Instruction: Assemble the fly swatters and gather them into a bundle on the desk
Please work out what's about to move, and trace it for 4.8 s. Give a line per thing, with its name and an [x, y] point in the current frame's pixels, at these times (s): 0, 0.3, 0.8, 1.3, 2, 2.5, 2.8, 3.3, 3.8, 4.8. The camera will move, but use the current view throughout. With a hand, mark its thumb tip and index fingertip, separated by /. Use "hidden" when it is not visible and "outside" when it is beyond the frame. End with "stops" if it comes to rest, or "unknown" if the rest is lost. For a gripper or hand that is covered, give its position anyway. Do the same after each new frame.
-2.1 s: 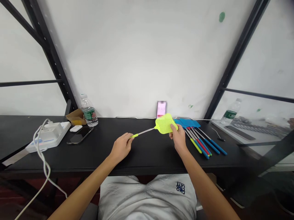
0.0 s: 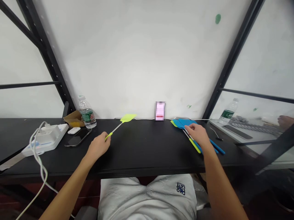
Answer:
lime green fly swatter: [119, 126] [108, 130] [108, 132] stops
blue fly swatter head: [188, 123] [188, 123] [189, 123] [192, 110] [183, 117] [170, 128] [173, 126] [173, 126] [172, 124] [186, 120]
blue swatter handle grip: hidden hidden hidden hidden [146, 145] [135, 150] [135, 149] [134, 150] [134, 150] [132, 143]
metal swatter rod: hidden hidden [196, 131] [199, 124] [163, 132] [146, 143] [147, 141] [148, 140] [149, 139] [160, 134]
left hand: [110, 137]/[108, 140] [101, 139]/[99, 142] [104, 142]/[99, 144] [108, 138]/[100, 140] [139, 151]/[139, 147] [139, 150]/[140, 150] [139, 148]/[138, 153] [139, 148]/[137, 153] [139, 148]/[137, 153] [136, 142]/[136, 144]
right hand: [185, 127]/[188, 131] [196, 134]/[200, 137] [195, 136]/[197, 139] [200, 127]/[200, 131] [157, 132]/[159, 134] [151, 133]/[147, 140] [155, 130]/[151, 138] [159, 128]/[158, 134] [162, 126]/[159, 132] [174, 122]/[172, 127]

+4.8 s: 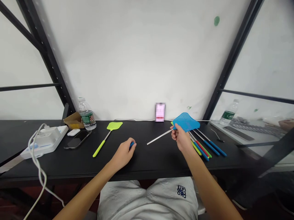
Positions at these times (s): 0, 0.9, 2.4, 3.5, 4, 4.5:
blue fly swatter head: [186, 122] [172, 128] [169, 127] [163, 127] [165, 128] [166, 128]
blue swatter handle grip: [131, 145] [133, 137] stops
metal swatter rod: [160, 136] [154, 138] [149, 142] [149, 142] [142, 149] [143, 149]
left hand: [136, 144]/[136, 147] [160, 137]/[157, 140] [155, 141]/[154, 143] [155, 141]/[155, 143] [157, 139]/[154, 143] [157, 139]/[155, 143]
right hand: [174, 123]/[172, 128] [161, 132]/[160, 135] [166, 129]/[166, 134] [163, 131]/[163, 135] [163, 131]/[164, 137] [163, 131]/[165, 139]

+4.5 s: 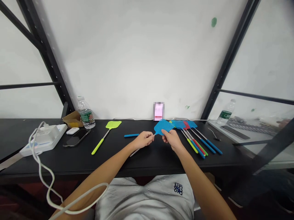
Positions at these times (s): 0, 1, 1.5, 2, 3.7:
blue fly swatter head: [164, 127] [163, 127] [163, 132] [162, 133] [162, 127]
right hand: [161, 130]/[163, 137] [162, 127]/[162, 134] [168, 129]/[168, 127] [167, 130]/[167, 126] [165, 126]/[166, 125]

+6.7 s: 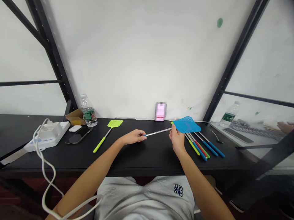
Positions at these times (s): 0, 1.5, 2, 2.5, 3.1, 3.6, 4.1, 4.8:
blue fly swatter head: [187, 125] hidden [180, 125] [178, 126] [178, 126] [186, 125] [177, 126] [179, 125]
blue swatter handle grip: [141, 136] [141, 137] [142, 137] [141, 138] [137, 143] [133, 143] stops
left hand: [147, 139]/[146, 140] [148, 139]/[147, 142] [148, 139]/[147, 142] [148, 138]/[145, 142] [147, 140]/[145, 144] [143, 140]/[141, 144] [145, 140]/[143, 145] [146, 141]/[144, 145]

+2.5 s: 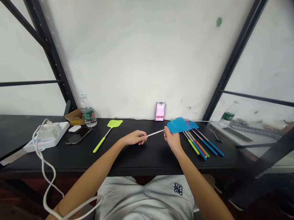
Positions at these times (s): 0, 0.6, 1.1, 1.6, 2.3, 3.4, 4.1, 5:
blue fly swatter head: [178, 125] [178, 125] [186, 124] [177, 125] [178, 124] [178, 122] [177, 122] [185, 122]
blue swatter handle grip: [141, 138] [137, 143] [133, 143] [134, 144] [134, 144] stops
right hand: [165, 127]/[165, 133] [165, 126]/[167, 131] [176, 124]/[175, 129] [170, 124]/[164, 129] [169, 124]/[164, 129] [169, 124]/[164, 129] [163, 126]/[165, 134] [171, 124]/[176, 131]

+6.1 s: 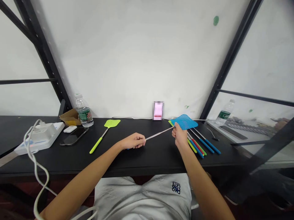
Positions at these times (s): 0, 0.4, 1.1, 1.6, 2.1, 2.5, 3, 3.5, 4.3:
blue fly swatter head: [185, 122] [184, 123] [172, 122] [129, 114] [115, 118] [118, 123] [118, 123] [114, 122] [114, 122]
blue swatter handle grip: [136, 143] [136, 144] [133, 146] [105, 142] [99, 140] [99, 142] [99, 142] [97, 145] [93, 150]
metal swatter rod: [159, 133] [159, 134] [152, 132] [117, 129] [106, 130] [107, 133] stops
red fly swatter: [193, 133] [193, 133] [193, 133] [193, 133] [193, 133] [193, 133] [194, 132] [198, 129] [182, 117]
left hand: [147, 142]/[144, 146] [147, 142]/[144, 147] [145, 139]/[143, 144] [113, 139]/[110, 144] [102, 138]/[100, 141] [103, 140]/[100, 141] [103, 139]/[96, 141] [102, 139]/[96, 142] [122, 138]/[122, 140]
right hand: [175, 122]/[177, 128] [173, 122]/[174, 129] [162, 124]/[163, 131] [187, 128]/[191, 131] [189, 135]/[193, 138] [191, 137]/[192, 138] [193, 137]/[193, 138] [197, 133]/[197, 134] [175, 120]/[177, 123]

